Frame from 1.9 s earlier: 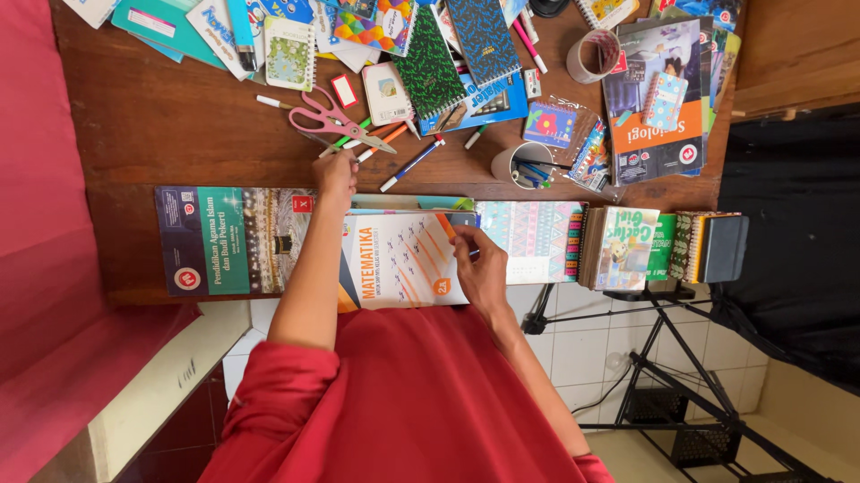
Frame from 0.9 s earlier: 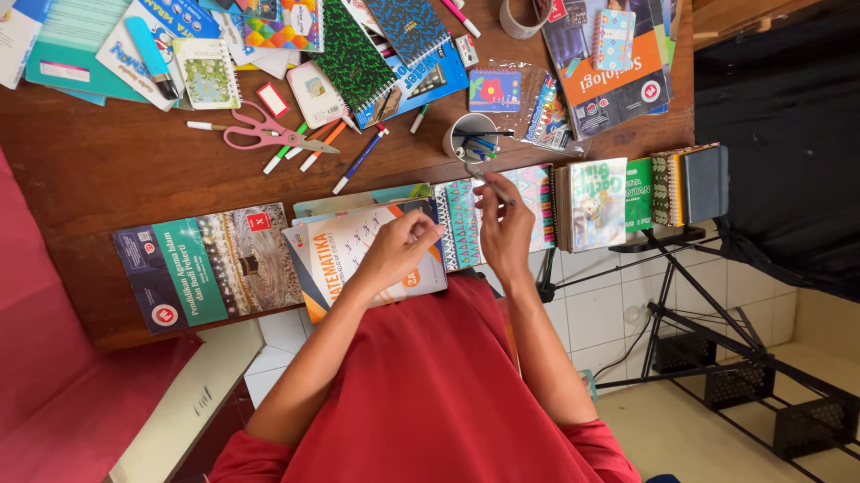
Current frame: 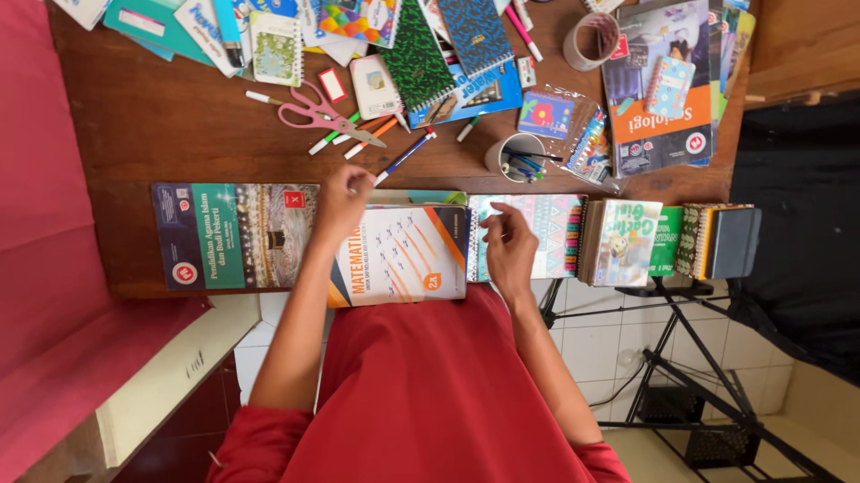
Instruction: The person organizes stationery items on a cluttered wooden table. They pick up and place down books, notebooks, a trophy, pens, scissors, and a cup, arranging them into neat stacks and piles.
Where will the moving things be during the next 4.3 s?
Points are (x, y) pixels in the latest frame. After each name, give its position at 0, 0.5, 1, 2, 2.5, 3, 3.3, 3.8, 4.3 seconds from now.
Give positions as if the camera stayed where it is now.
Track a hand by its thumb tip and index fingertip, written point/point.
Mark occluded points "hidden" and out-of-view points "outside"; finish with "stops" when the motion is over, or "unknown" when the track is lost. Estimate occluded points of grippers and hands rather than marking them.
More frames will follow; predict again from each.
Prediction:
pink scissors: (327, 117) (327, 117) (330, 115) (213, 111) (187, 137) stops
blue highlighter: (228, 31) (228, 31) (228, 31) (228, 31) (228, 31) (227, 21) (245, 51) (286, 107) (296, 109)
left hand: (372, 179)/(370, 178) (337, 159)/(323, 146) (325, 143)/(319, 112) (202, 132)/(190, 128) (212, 120)/(202, 110) (240, 49)/(220, 42) (229, 82)/(219, 71) (251, 101)/(248, 92) (222, 46)/(202, 54)
right hand: (493, 220)/(491, 206) (443, 235)/(441, 224) (441, 241)/(439, 229) (432, 243)/(430, 229) (385, 241)/(384, 229) (387, 243)/(388, 232) (385, 241)/(387, 230) (374, 241)/(376, 230) (376, 240)/(380, 230)

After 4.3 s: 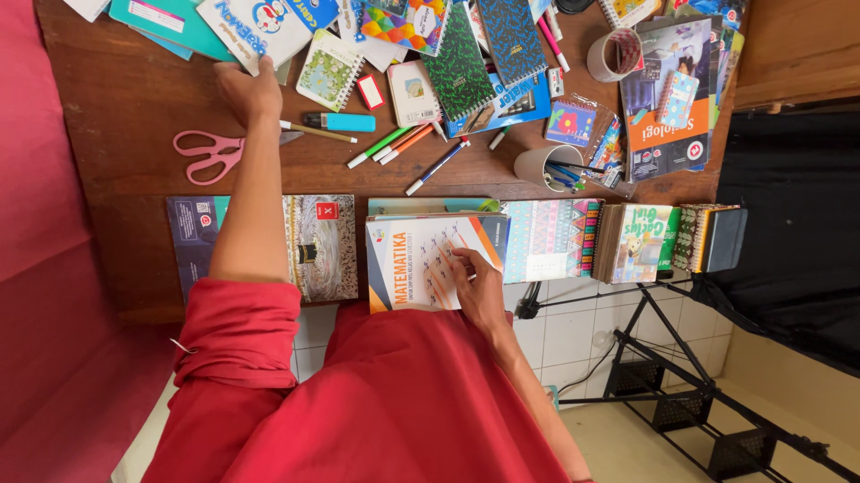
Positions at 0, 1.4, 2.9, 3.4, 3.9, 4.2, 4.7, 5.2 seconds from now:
Doraemon Cerita Seram comic book: (266, 21) (483, 282) (619, 302) (658, 330) (702, 300) (699, 269) (687, 299) (673, 285)
left hand: (266, 59)/(243, 66) (527, 297)/(496, 234) (617, 329)/(553, 282) (724, 312)/(675, 237) (740, 325)/(695, 251) (715, 339)/(672, 295) (678, 277)/(661, 268) (627, 290)/(625, 302)
right hand: (457, 264)/(455, 252) (499, 302)/(487, 290) (618, 376)/(598, 307) (666, 288)/(599, 264) (698, 282)/(644, 258) (726, 257)/(698, 228) (718, 265)/(696, 253) (692, 267)/(681, 258)

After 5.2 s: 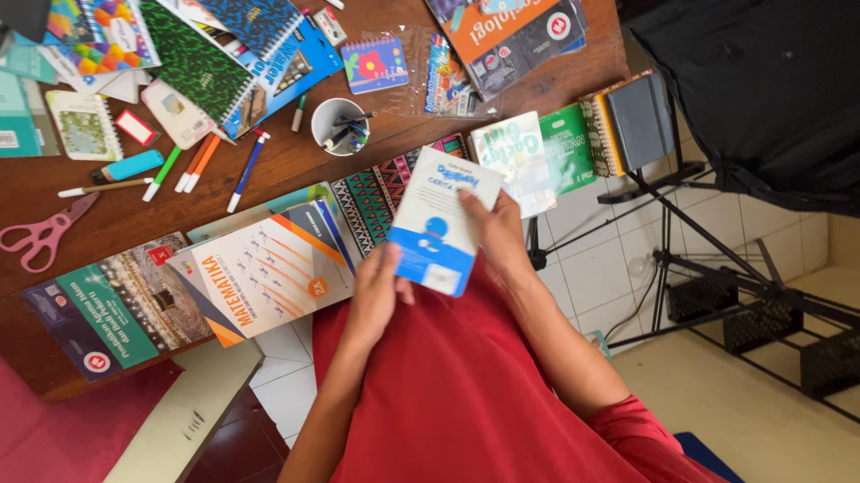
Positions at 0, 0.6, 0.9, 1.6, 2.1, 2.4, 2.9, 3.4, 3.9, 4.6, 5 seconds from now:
Doraemon Cerita Seram comic book: (442, 220) (372, 251) (371, 253) (370, 253) (387, 260) (419, 253) (455, 231) (527, 177) (531, 164) (539, 168) (541, 167)
Cactus Girl book: (515, 164) (512, 159) (542, 156) (542, 188) (523, 177) (519, 181) (509, 172) hidden hidden hidden hidden
left hand: (392, 242)/(405, 254) (317, 247)/(322, 239) (317, 252)/(324, 246) (319, 255)/(324, 251) (340, 258)/(345, 254) (383, 239)/(383, 228) (419, 241)/(413, 225) (509, 243)/(506, 229) (500, 242)/(494, 191) (476, 249)/(474, 223) (340, 288)/(336, 265)
right hand: (462, 191)/(458, 183) (482, 201)/(517, 157) (534, 183)/(543, 164) (574, 189)/(558, 186) (548, 170)/(562, 138) (523, 177)/(526, 153) (495, 226)/(492, 215) (583, 192)/(584, 171) (489, 190)/(552, 134) (495, 205)/(546, 142) (494, 202)/(547, 144)

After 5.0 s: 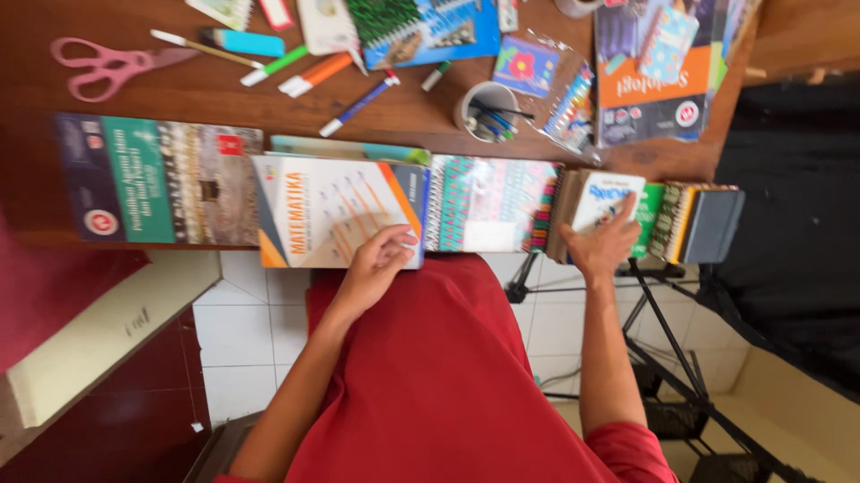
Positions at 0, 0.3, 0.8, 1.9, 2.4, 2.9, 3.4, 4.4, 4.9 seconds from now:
Doraemon Cerita Seram comic book: (603, 212) (589, 214) (556, 190) stops
Doraemon Cerita Masa Lalu comic book: hidden hidden hidden outside outside (121, 60) (82, 124) outside outside
left hand: (410, 253)/(412, 228) (262, 209)/(264, 189) (64, 119)/(73, 107) outside outside (90, 123)/(75, 93) (32, 75)/outside outside outside
right hand: (561, 227)/(638, 197) (522, 201)/(563, 183) (93, 137)/(93, 119) (170, 120)/(172, 115) (112, 77)/(122, 77) (141, 93)/(151, 80) (121, 161)/(120, 140) outside outside

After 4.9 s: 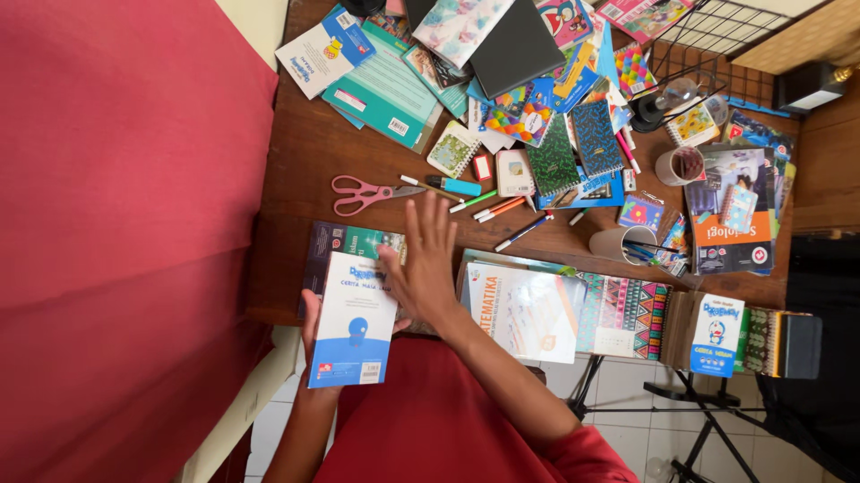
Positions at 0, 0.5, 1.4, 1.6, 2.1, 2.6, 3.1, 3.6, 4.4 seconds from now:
Doraemon Cerita Masa Lalu comic book: (353, 319) (367, 314) (412, 298) (396, 308) (407, 314) (403, 321) (422, 334) (426, 328) (482, 284)
left hand: (302, 292)/(355, 270) (324, 284)/(387, 275) (359, 276)/(420, 263) (355, 281)/(403, 264) (349, 316)/(377, 280) (359, 296)/(421, 292) (375, 304)/(437, 310) (391, 298)/(430, 286) (460, 308)/(473, 274)
right hand: (369, 252)/(397, 201) (401, 248)/(432, 202) (362, 394)/(348, 331) (379, 316)/(380, 262) (369, 393)/(357, 336) (472, 269)/(486, 231) (488, 261)/(504, 236) (418, 272)/(433, 236) (485, 326)/(477, 273)

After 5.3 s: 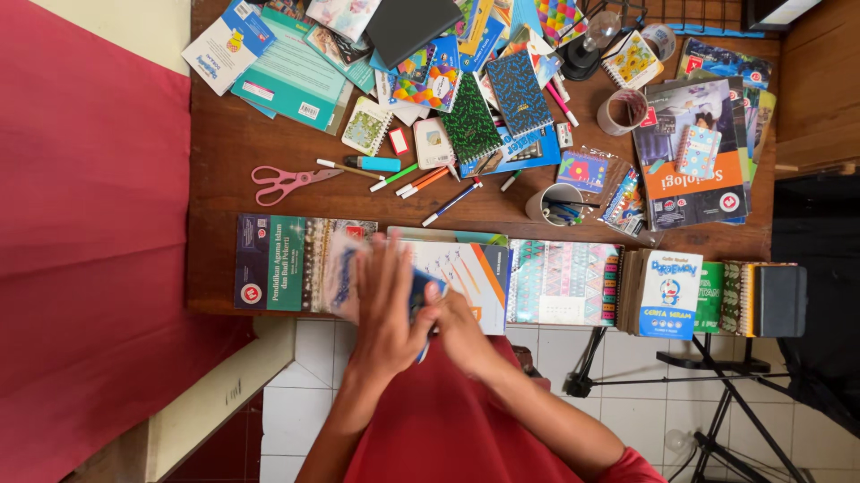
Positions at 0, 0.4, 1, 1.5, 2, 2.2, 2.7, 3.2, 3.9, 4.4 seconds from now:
Doraemon Cerita Masa Lalu comic book: (383, 293) (441, 290) (431, 297) (400, 271) (367, 302) (369, 314) (375, 296) (395, 310) (510, 328) (669, 362)
left hand: (429, 306)/(401, 247) (375, 255)/(343, 226) (410, 269)/(384, 232) (355, 269)/(404, 239) (325, 287)/(378, 257) (323, 300)/(392, 277) (332, 284)/(384, 274) (356, 284)/(413, 279) (482, 324)/(495, 294) (579, 272)/(556, 248)
right hand: (433, 280)/(417, 301) (496, 276)/(468, 283) (488, 273)/(458, 289) (406, 364)/(394, 307) (369, 328)/(360, 259) (414, 239)/(446, 187) (335, 371)/(330, 289) (404, 316)/(444, 258) (510, 409)/(526, 318) (696, 392)/(671, 381)

